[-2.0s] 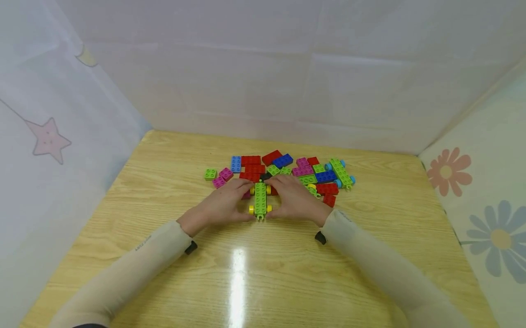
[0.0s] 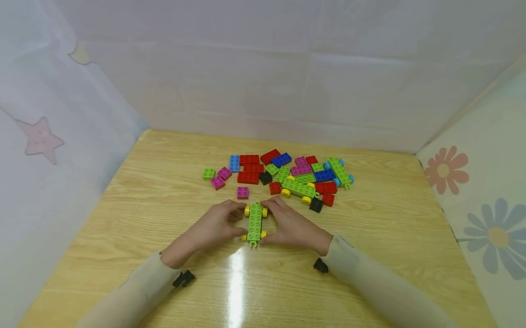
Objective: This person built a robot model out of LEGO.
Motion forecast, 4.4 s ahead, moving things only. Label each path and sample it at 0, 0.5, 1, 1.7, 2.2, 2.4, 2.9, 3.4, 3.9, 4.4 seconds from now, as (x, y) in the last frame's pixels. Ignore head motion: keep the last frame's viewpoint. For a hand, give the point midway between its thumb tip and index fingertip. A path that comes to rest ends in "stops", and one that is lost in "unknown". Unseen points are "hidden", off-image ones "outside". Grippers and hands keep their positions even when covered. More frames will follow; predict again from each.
left hand: (240, 219) (236, 230) stops
right hand: (251, 222) (250, 219) (250, 220) (250, 220) (246, 210) (243, 203) (237, 192) stops

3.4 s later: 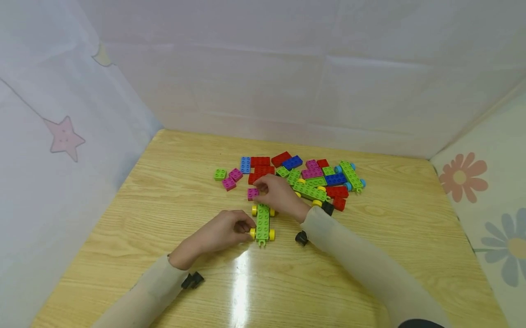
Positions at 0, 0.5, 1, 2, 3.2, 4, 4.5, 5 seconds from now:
pink square LEGO brick: (253, 194) (253, 194) (254, 193) (263, 205) (265, 212) stops
left hand: (246, 234) (246, 234) (246, 234) (246, 234) (254, 213) stops
right hand: (246, 193) (246, 194) (246, 194) (255, 205) (257, 214) stops

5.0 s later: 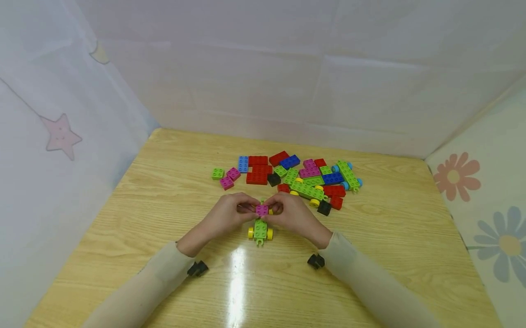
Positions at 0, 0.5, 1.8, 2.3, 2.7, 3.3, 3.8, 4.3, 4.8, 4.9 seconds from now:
left hand: (252, 211) (250, 211) (247, 229) stops
right hand: (256, 214) (256, 211) (288, 178) (286, 173) stops

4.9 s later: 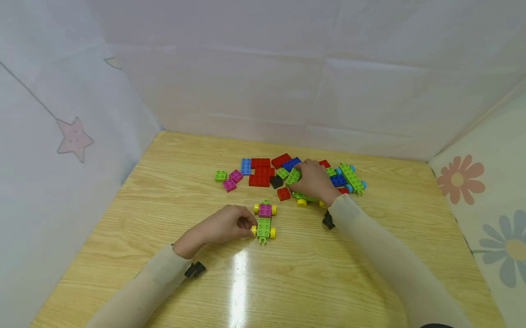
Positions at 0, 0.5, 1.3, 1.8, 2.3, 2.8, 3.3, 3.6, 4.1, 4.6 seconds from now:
green rectangular LEGO brick: (293, 178) (290, 178) (274, 192) (268, 205) (265, 212) stops
right hand: (285, 177) (281, 179) (266, 194) (258, 206) (256, 212) stops

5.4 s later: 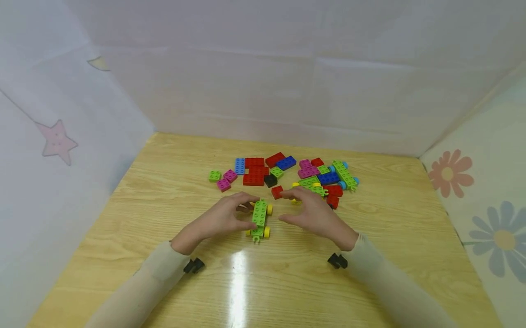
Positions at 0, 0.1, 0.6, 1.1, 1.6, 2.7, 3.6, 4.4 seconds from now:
right hand: (273, 206) (279, 204) (295, 194) (303, 182) (305, 174) (285, 178) (270, 191) (269, 190)

